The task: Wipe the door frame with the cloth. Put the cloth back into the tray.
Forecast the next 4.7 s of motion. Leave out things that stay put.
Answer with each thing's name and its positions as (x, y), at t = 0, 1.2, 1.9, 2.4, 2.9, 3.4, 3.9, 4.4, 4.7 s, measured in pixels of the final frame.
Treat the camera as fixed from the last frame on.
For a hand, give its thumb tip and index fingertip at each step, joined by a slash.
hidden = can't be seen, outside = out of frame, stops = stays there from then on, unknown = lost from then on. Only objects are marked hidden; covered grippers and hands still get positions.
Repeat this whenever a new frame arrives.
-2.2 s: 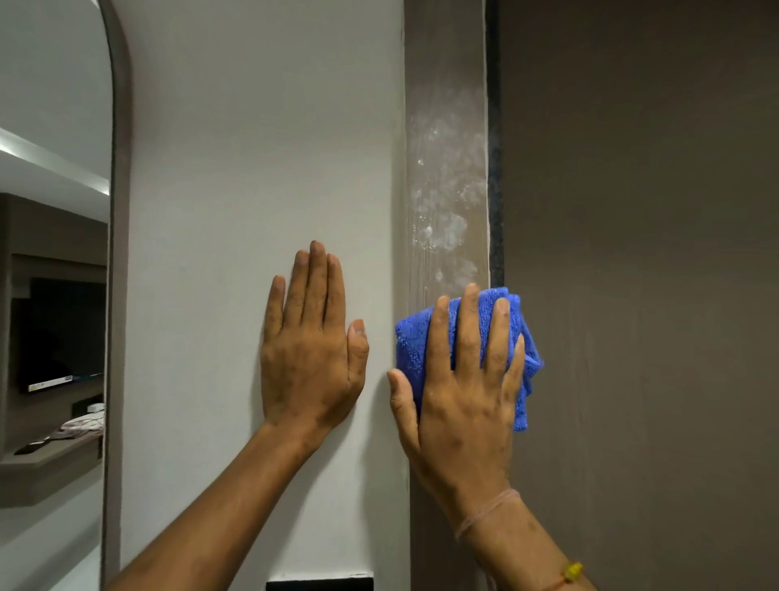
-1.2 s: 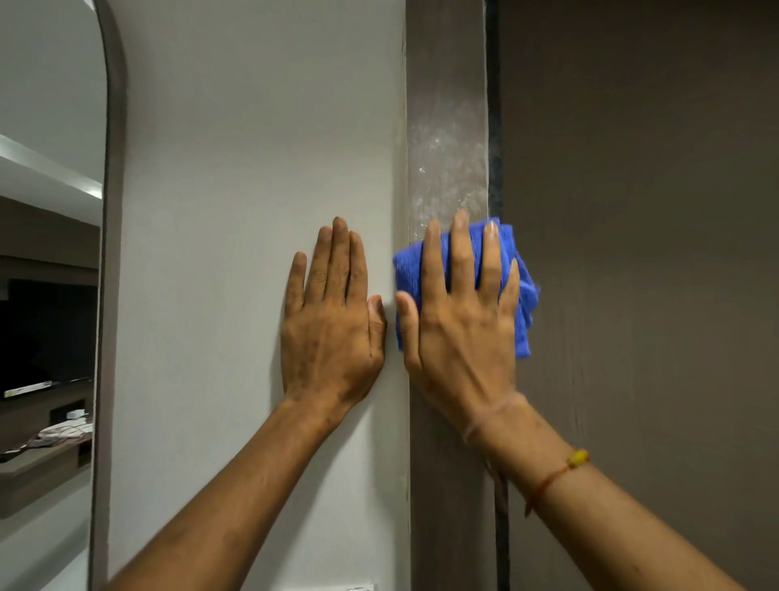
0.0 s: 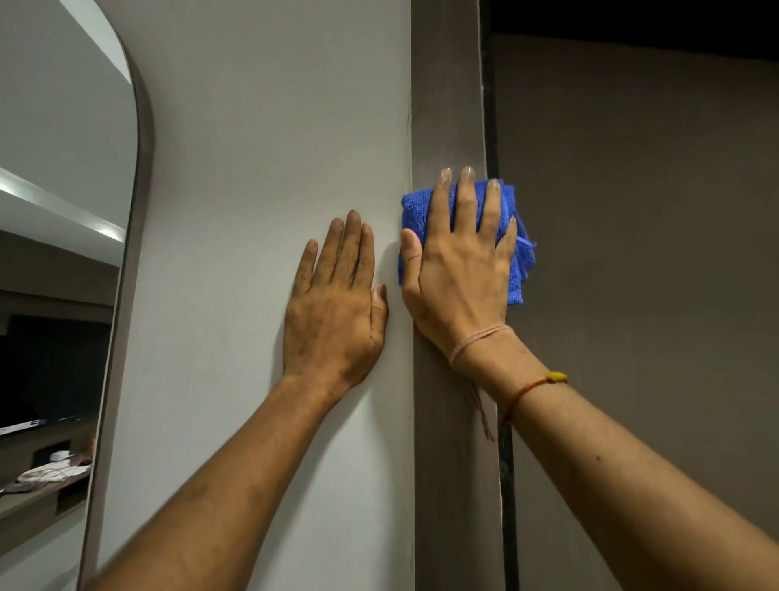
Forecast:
blue cloth: (465, 241) (460, 198) (456, 202) (454, 187) (455, 227) (458, 311) (457, 269) (462, 283) (612, 497)
left hand: (381, 282)/(360, 219) (380, 284)/(361, 223) (381, 284)/(363, 223) (381, 284)/(363, 223) (380, 263)/(358, 199) (379, 264)/(358, 202) (375, 276)/(354, 216) (375, 293)/(353, 234) (524, 434)/(504, 388)
right hand: (406, 227)/(447, 176) (404, 205)/(437, 146) (405, 207)/(431, 151) (407, 198)/(428, 145) (407, 239)/(426, 182) (410, 330)/(429, 272) (405, 282)/(431, 225) (416, 294)/(433, 239) (586, 487)/(600, 419)

